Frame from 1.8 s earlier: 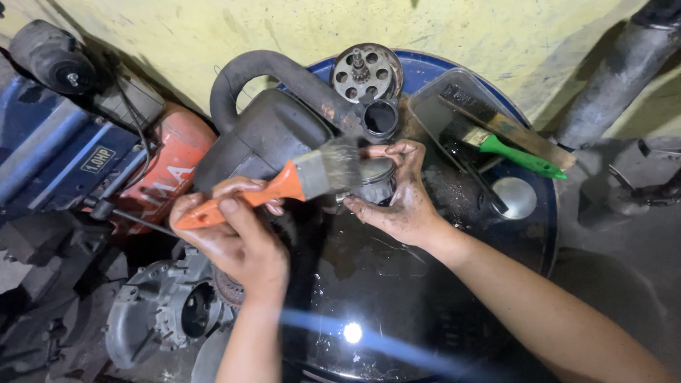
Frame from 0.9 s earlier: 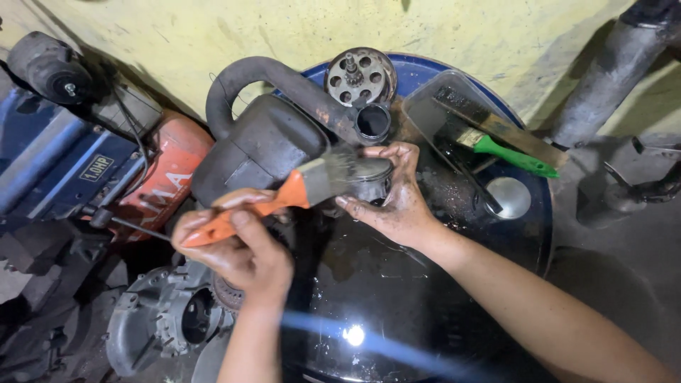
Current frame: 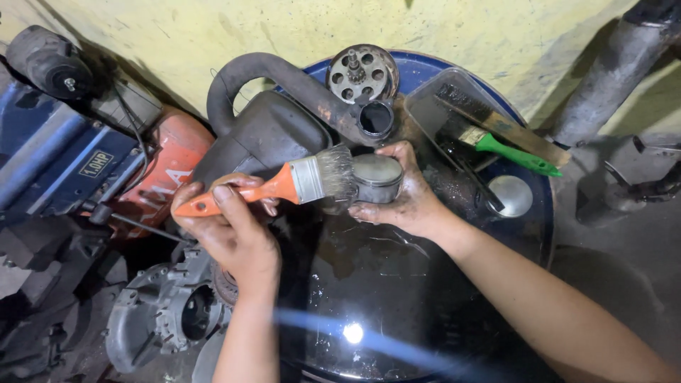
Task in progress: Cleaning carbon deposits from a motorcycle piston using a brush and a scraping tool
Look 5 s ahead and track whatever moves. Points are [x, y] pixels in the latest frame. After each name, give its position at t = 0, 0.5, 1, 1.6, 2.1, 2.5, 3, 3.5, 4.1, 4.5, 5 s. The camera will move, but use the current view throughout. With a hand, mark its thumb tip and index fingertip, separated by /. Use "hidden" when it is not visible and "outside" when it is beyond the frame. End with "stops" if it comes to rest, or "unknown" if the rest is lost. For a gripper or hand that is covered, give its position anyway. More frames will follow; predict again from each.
orange-handled paintbrush: [271, 188] [267, 186] [267, 184] [271, 185] [258, 184] [262, 188] [260, 187] [267, 186] [267, 184] [263, 186] [256, 185]
metal motorcycle piston: [376, 179] [369, 179] [369, 178] [373, 186] [370, 189] [369, 196] [365, 189] [376, 187] [366, 175] [368, 183] [362, 186]
left hand: [214, 190]/[194, 188] [207, 192]/[188, 186] [211, 196]/[184, 188] [221, 192]/[196, 182] [199, 202]/[175, 193] [195, 200]/[179, 189] [194, 199]/[181, 186] [206, 195]/[184, 183] [208, 196]/[184, 184] [203, 197]/[180, 185] [191, 199]/[174, 189]
right hand: [356, 218]/[380, 158] [383, 173]/[353, 148] [395, 156]/[352, 140] [400, 188]/[357, 146] [375, 181]/[346, 152] [369, 212]/[353, 164] [370, 204]/[347, 149] [372, 197]/[350, 166] [375, 154]/[360, 156] [361, 207]/[343, 164] [358, 196]/[340, 160]

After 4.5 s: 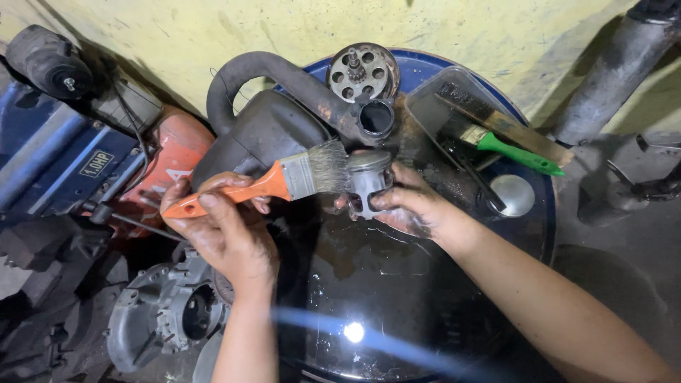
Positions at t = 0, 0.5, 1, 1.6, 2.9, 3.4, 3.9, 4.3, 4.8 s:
orange-handled paintbrush: [263, 186] [256, 185] [257, 198] [252, 201] [256, 200] [237, 197] [254, 199] [263, 196] [263, 194]
left hand: [203, 197]/[179, 184] [190, 198]/[173, 189] [198, 208]/[180, 204] [185, 212]/[175, 213] [192, 206]/[179, 196] [169, 214]/[149, 205] [185, 217]/[168, 200] [197, 211]/[181, 200] [196, 207]/[187, 197]
right hand: [362, 207]/[343, 164] [359, 196]/[341, 159] [374, 185]/[349, 162] [367, 206]/[347, 174] [380, 192]/[344, 167] [363, 199]/[343, 161] [387, 208]/[347, 168] [391, 204]/[352, 169] [389, 203]/[347, 168]

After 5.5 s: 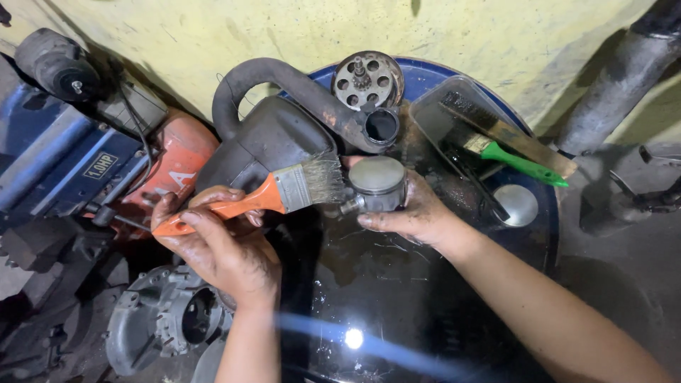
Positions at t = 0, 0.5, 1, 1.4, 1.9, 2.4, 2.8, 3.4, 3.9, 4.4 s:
orange-handled paintbrush: [257, 199] [254, 198] [264, 198] [257, 197] [260, 200] [296, 203] [304, 205] [296, 204] [258, 196] [248, 195]
metal motorcycle piston: [377, 186] [361, 185] [369, 184] [361, 187] [364, 185] [374, 188] [369, 195] [374, 189] [366, 188] [362, 193]
left hand: [184, 214]/[173, 197] [179, 213]/[173, 198] [198, 209]/[186, 196] [190, 209]/[179, 199] [188, 213]/[181, 197] [251, 220]/[229, 221] [283, 218]/[245, 232] [259, 216]/[228, 227] [206, 210]/[174, 209] [193, 212]/[169, 208]
right hand: [363, 222]/[351, 164] [356, 206]/[352, 155] [347, 210]/[358, 159] [352, 219]/[354, 156] [351, 218]/[355, 152] [349, 211]/[368, 157] [342, 220]/[362, 174] [345, 213]/[360, 167] [380, 184]/[359, 153] [407, 176]/[350, 152]

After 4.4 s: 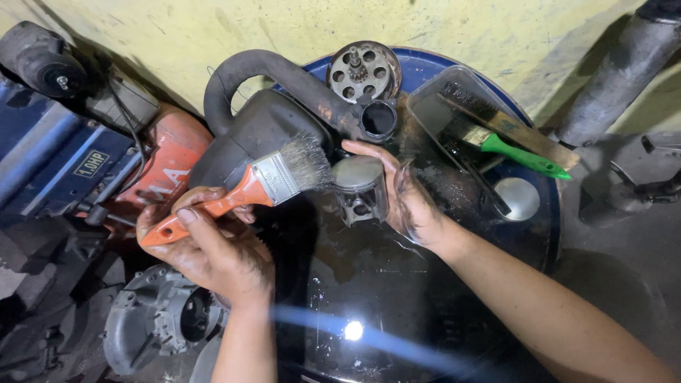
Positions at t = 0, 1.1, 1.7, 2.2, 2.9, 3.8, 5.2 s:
orange-handled paintbrush: [242, 193] [246, 193] [246, 194] [246, 194] [248, 195] [268, 200] [272, 201]
left hand: [183, 212]/[159, 208] [184, 212]/[161, 208] [185, 213]/[164, 208] [186, 214]/[164, 209] [188, 216]/[165, 210] [218, 217]/[188, 219] [226, 209]/[202, 219]
right hand: [406, 171]/[346, 147] [381, 208]/[345, 143] [376, 202]/[345, 145] [369, 196]/[346, 147] [384, 193]/[351, 157] [357, 204]/[351, 154] [352, 198]/[346, 144]

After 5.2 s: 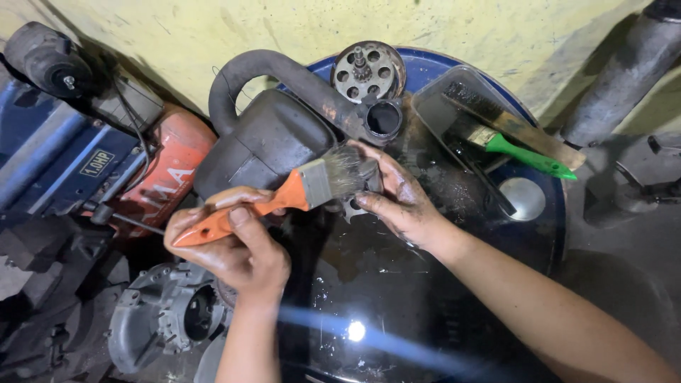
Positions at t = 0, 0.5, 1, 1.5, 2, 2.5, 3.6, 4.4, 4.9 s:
orange-handled paintbrush: [279, 200] [253, 199] [438, 110] [453, 112] [460, 132] [481, 142] stops
metal motorcycle piston: [363, 186] [359, 188] [351, 191] [346, 192] [351, 191] [345, 182] [370, 181] stops
thin black scraping brush: [482, 178] [482, 178] [482, 178] [482, 178] [482, 178] hidden [292, 202] [284, 198] [288, 202]
left hand: [232, 208]/[209, 218] [213, 218]/[178, 221] [441, 160]/[458, 139] [516, 129]/[513, 157] [510, 172]/[508, 186] [489, 141]/[533, 73] [252, 202]/[243, 196] [253, 198]/[230, 193] [268, 199]/[234, 197]
right hand: [357, 198]/[351, 144] [360, 199]/[349, 150] [367, 203]/[353, 154] [350, 195]/[340, 156] [355, 196]/[345, 154] [356, 199]/[347, 151] [355, 211]/[356, 144] [353, 221]/[362, 158] [354, 220]/[368, 158]

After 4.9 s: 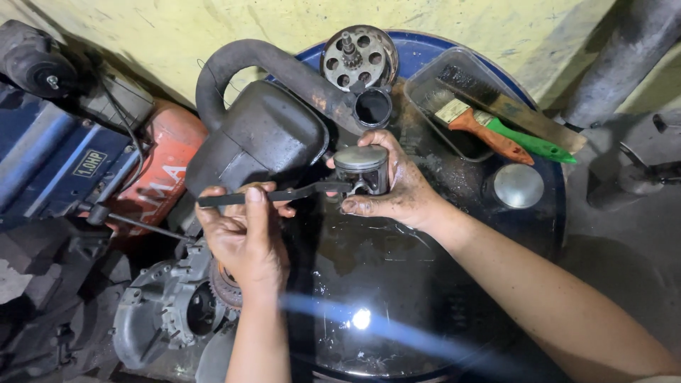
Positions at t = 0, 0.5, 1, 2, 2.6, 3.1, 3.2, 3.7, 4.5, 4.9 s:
metal motorcycle piston: [361, 173] [363, 171] [367, 168] [383, 172] [385, 167] stops
thin black scraping brush: [277, 196] [280, 195] [287, 201] [310, 195] [289, 201] [312, 199] [328, 202] [323, 207] [314, 206] [303, 198]
left hand: [253, 193]/[218, 193] [261, 189]/[232, 191] [284, 201]/[250, 202] [313, 188]/[289, 205] [311, 187]/[279, 214] [329, 195]/[302, 217] [341, 197]/[316, 214] [338, 200]/[310, 220] [332, 200]/[298, 228] [319, 193]/[296, 213]
right hand: [342, 212]/[355, 148] [338, 204]/[345, 138] [343, 203]/[345, 140] [394, 172]/[357, 141] [396, 131]/[370, 132] [422, 135]/[384, 133] [413, 133]/[382, 134] [411, 138]/[382, 133] [409, 139]/[378, 133] [415, 134]/[379, 133]

